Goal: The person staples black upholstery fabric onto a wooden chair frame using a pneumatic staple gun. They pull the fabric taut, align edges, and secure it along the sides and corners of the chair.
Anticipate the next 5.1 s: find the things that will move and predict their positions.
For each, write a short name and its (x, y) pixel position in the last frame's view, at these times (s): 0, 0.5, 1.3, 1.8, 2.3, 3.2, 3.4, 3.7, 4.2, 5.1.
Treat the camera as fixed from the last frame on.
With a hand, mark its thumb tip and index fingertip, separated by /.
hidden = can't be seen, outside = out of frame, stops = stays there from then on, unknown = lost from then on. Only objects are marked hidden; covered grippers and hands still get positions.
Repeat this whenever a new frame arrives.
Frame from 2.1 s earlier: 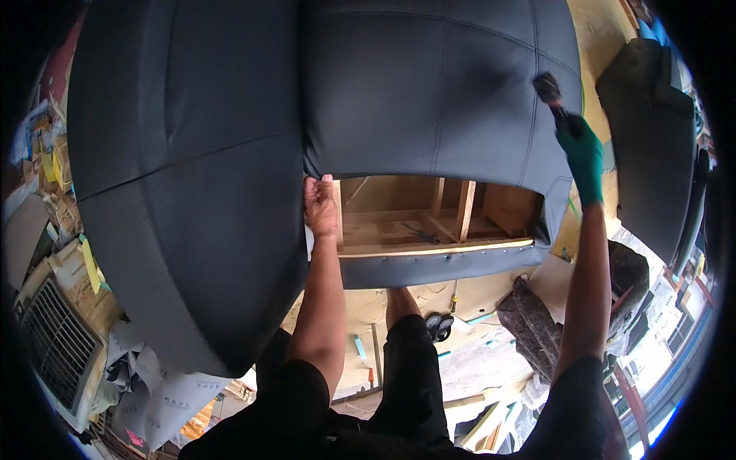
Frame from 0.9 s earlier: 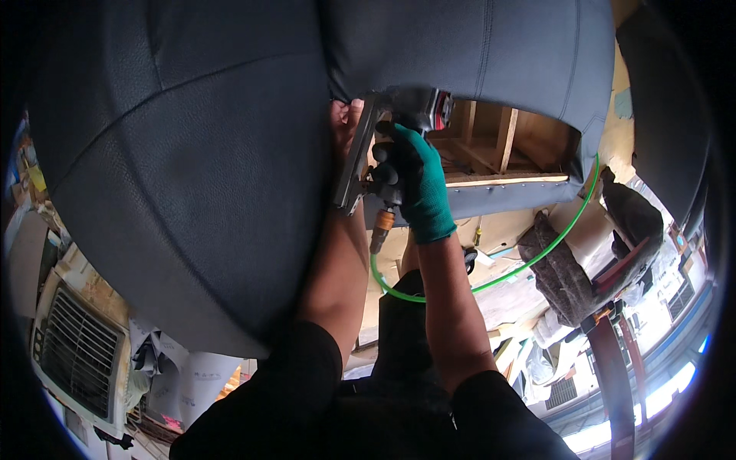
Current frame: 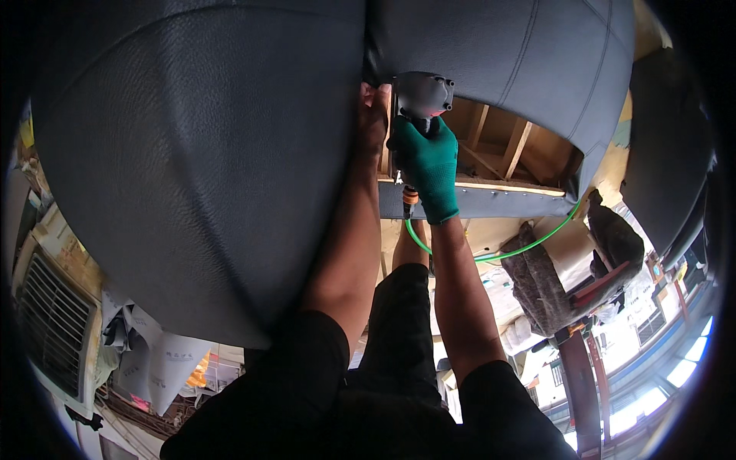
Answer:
pneumatic staple gun with green hose: (419, 106) (437, 118) (496, 220) (496, 229) (482, 222) (509, 252) (510, 249) (505, 249) (506, 246) (507, 271)
left hand: (385, 84)/(381, 96) (386, 84)/(378, 97) (402, 94)/(398, 86) (418, 65)/(414, 55) (409, 57)/(398, 46) (557, 99)/(560, 94) (564, 99)/(567, 90) (561, 102)/(567, 96) (577, 114)/(582, 112) (568, 130)/(582, 129)
right hand: (402, 121)/(403, 123) (417, 131)/(414, 135) (483, 229)/(476, 216) (483, 244)/(476, 237) (474, 244)/(464, 231) (505, 266)/(498, 257) (507, 263)/(499, 253) (503, 261)/(495, 250) (504, 260)/(497, 248) (501, 284)/(497, 280)

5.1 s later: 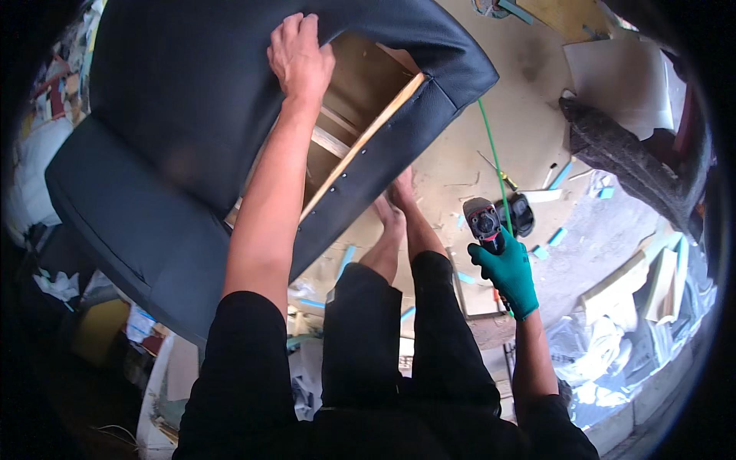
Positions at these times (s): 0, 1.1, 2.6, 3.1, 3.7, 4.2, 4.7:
pneumatic staple gun with green hose: (484, 222) (567, 99) (421, 34) (376, 58) (348, 64) (348, 55) (384, 92)
left hand: (326, 41)/(322, 19) (324, 42)/(333, 51) (325, 29)/(341, 34) (346, 38)/(369, 56) (369, 51)/(365, 48) (368, 59)/(366, 54) (294, 98)/(303, 95)
right hand: (474, 249)/(481, 241) (585, 127)/(587, 110) (435, 20)/(416, 33) (404, 35)/(398, 40) (377, 46)/(381, 46) (373, 38)/(383, 42) (410, 59)/(388, 67)

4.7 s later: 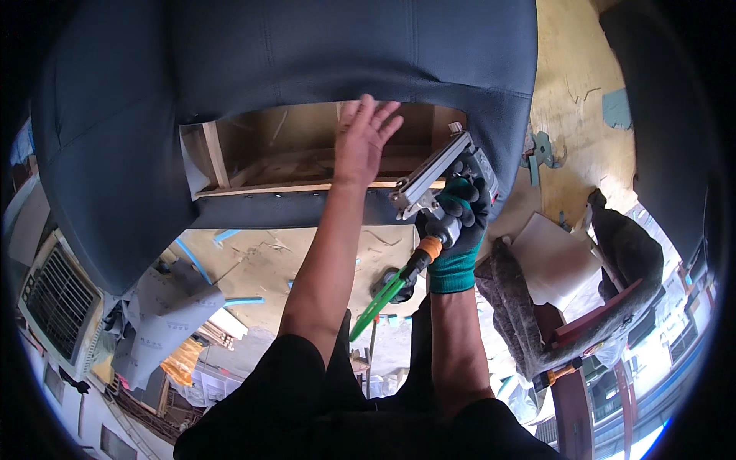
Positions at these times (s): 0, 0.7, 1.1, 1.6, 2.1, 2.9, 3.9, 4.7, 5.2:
pneumatic staple gun with green hose: (446, 182) (351, 110) (339, 110) (445, 174) (576, 276) (510, 280) (519, 284) (542, 301) (561, 322)
black upholstered wooden chair: (276, 92) (276, 92) (276, 92) (276, 92) (276, 92) (280, 99) (289, 59) (284, 35) (173, 81)
left hand: (369, 96)/(373, 98) (340, 91)/(346, 107) (344, 91)/(351, 107) (332, 104)/(338, 115) (409, 233)/(408, 198) (471, 171)/(451, 169) (489, 133)/(446, 128) (463, 210)/(390, 178) unknown
right hand: (483, 182)/(472, 178) (356, 131)/(358, 133) (346, 132)/(354, 134) (454, 181)/(447, 173) (553, 289)/(555, 284) (484, 294)/(488, 282) (495, 296)/(495, 291) (515, 309)/(518, 302) (537, 313)/(544, 297)

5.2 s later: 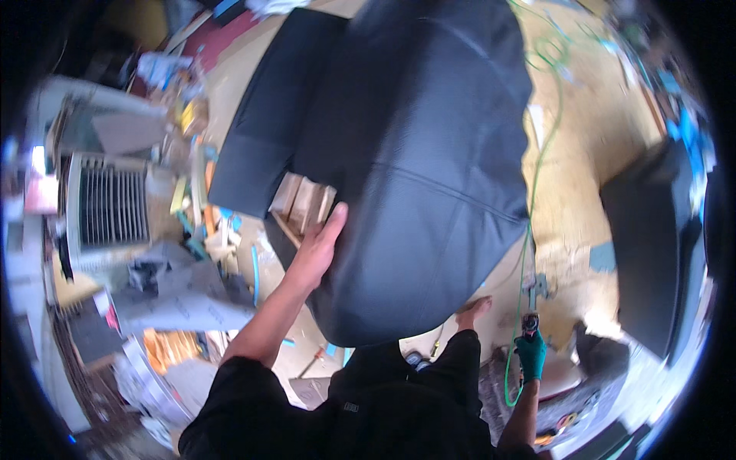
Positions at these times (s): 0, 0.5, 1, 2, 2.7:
pneumatic staple gun with green hose: (530, 325) (509, 281) (504, 205) outside outside
black upholstered wooden chair: (385, 172) (325, 142) (255, 104) (233, 80) (219, 73)
left hand: (340, 207)/(349, 225) (176, 158)/(196, 166) (144, 141)/(137, 139) (215, 72)/(196, 53) (171, 31)/(169, 31)
right hand: (519, 338)/(522, 331) (508, 300)/(512, 294) (506, 229)/(509, 225) outside outside

